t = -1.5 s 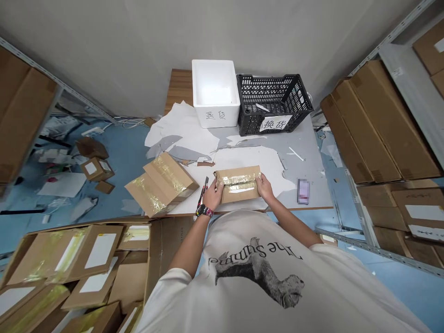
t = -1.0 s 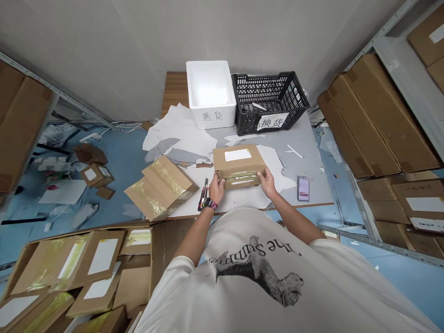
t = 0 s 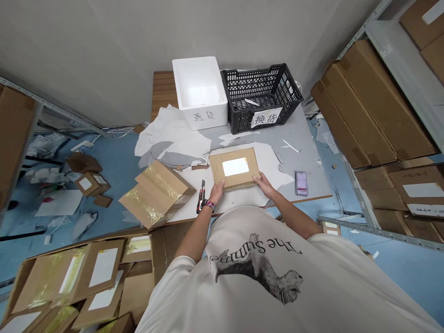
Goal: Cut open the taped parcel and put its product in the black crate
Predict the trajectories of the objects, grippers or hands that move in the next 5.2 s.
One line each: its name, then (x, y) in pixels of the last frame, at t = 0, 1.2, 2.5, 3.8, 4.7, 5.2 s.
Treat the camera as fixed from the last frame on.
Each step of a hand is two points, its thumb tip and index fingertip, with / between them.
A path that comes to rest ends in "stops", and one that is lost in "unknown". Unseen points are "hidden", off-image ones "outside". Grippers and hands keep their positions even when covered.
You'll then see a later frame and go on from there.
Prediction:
small taped cardboard parcel: (234, 168) (240, 180) (240, 175) (240, 179) (243, 176) (243, 176)
red and black utility knife: (201, 197) (201, 197) (216, 172) (266, 171) (264, 167) (247, 176)
right hand: (252, 176)/(253, 171) (260, 185)/(255, 184) (239, 182)/(239, 171) (264, 174)/(264, 177) (264, 173)/(265, 168) (248, 178)/(244, 176)

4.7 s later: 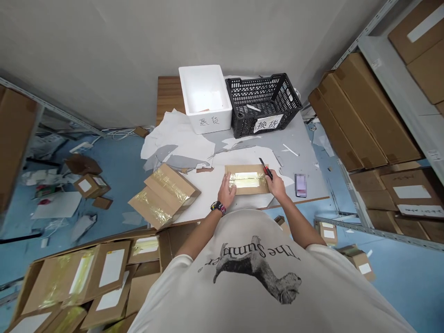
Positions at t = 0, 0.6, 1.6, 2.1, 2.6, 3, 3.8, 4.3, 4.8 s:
red and black utility knife: (266, 170) (250, 178) (264, 179) (274, 179) (279, 180) (274, 171) (259, 164) (259, 163) (276, 178)
right hand: (266, 176)/(266, 171) (252, 181)/(247, 178) (271, 180)/(267, 179) (285, 181)/(279, 181) (288, 184)/(283, 184) (276, 175)/(275, 172) (260, 176)/(260, 166) (259, 174)/(257, 165) (278, 180)/(280, 185)

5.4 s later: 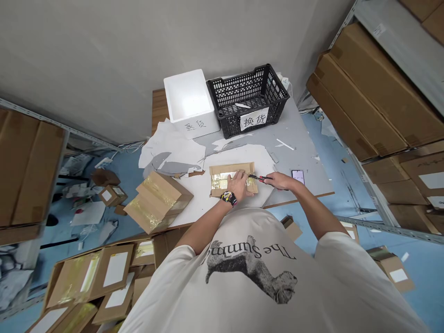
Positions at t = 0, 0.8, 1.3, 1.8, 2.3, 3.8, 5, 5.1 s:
red and black utility knife: (262, 179) (263, 180) (267, 182) (274, 175) (255, 171) (260, 180) (274, 159) (278, 158)
left hand: (252, 194)/(250, 178) (252, 195)/(250, 179) (251, 194)/(249, 179) (244, 181)/(242, 167) (240, 178)/(242, 166) (242, 173)/(243, 166) (241, 168)/(242, 165) (243, 171)/(243, 166)
right hand: (261, 182)/(269, 185) (262, 183)/(268, 186) (264, 187)/(273, 190) (272, 181)/(272, 182) (249, 181)/(256, 166) (264, 185)/(261, 177) (278, 163)/(277, 155) (279, 163)/(277, 155)

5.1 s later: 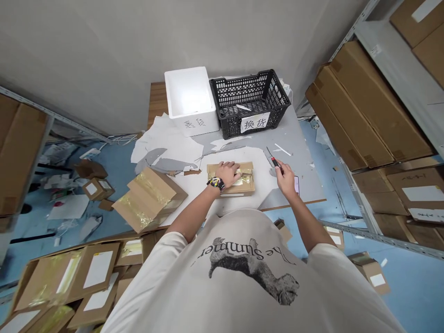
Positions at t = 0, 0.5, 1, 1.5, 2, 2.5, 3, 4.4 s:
red and black utility knife: (275, 163) (215, 177) (208, 190) (211, 190) (204, 191) (203, 195) (203, 199) (203, 212)
left hand: (240, 173)/(240, 168) (219, 175)/(221, 173) (209, 186)/(213, 188) (211, 190)/(211, 190) (204, 191)/(207, 189) (204, 192)/(207, 192) (206, 198)/(207, 202) (205, 211)/(208, 210)
right hand: (276, 168)/(274, 160) (228, 184)/(222, 178) (228, 188)/(227, 181) (220, 188)/(222, 180) (223, 187)/(222, 183) (224, 187)/(222, 183) (225, 189)/(221, 183) (224, 187)/(221, 188)

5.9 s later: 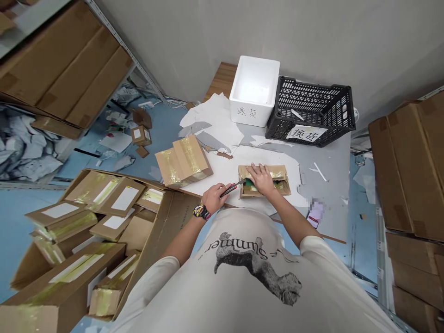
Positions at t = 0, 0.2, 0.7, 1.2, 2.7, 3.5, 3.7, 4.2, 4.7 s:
small taped cardboard parcel: (264, 180) (264, 181) (259, 181) (261, 181) (261, 178) (260, 172) (260, 172) (256, 176) (258, 173)
red and black utility knife: (228, 190) (231, 186) (222, 180) (218, 180) stops
green product box: (250, 184) (250, 184) (250, 184) (250, 184) (250, 184) (250, 184) (250, 184) (250, 184) (255, 168)
left hand: (228, 194)/(232, 185) (230, 190)/(234, 181) (219, 187)/(220, 176) (242, 181)/(246, 177) (242, 191)/(250, 166) (246, 180)/(242, 172) (235, 179)/(237, 169) (235, 191)/(246, 163) (237, 190)/(246, 162)
right hand: (248, 177)/(245, 168) (249, 177)/(246, 170) (266, 170)/(264, 168) (273, 184)/(278, 170) (268, 193)/(268, 171) (279, 179)/(278, 172) (283, 185)/(279, 170) (267, 189)/(270, 172) (253, 177)/(249, 171)

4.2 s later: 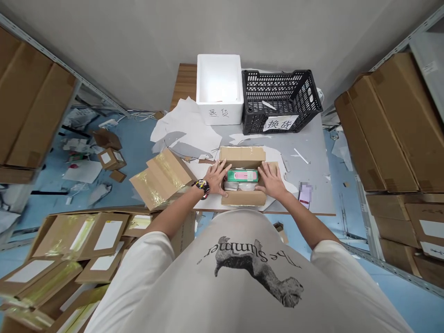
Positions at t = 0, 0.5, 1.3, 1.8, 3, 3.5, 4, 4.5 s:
small taped cardboard parcel: (243, 177) (243, 173) (239, 159) (239, 156) (240, 163) stops
green product box: (242, 176) (240, 175) (240, 156) (251, 170) (240, 195) (237, 195) (239, 192) (239, 196)
pink bottle with silver lid: hidden hidden (243, 155) (268, 169) (241, 191) (240, 190) (243, 190) (244, 175)
left hand: (227, 196)/(231, 165) (228, 194)/(231, 164) (230, 177)/(229, 147) (230, 172)/(230, 146) (237, 198)/(239, 184) (237, 199)/(240, 184) (238, 198)/(239, 184) (223, 176)/(229, 174)
right hand: (257, 186)/(256, 169) (241, 177)/(236, 172) (245, 168)/(248, 153) (250, 178)/(261, 166) (252, 198)/(245, 186) (241, 195)/(242, 189) (245, 190)/(247, 181) (260, 173)/(262, 166)

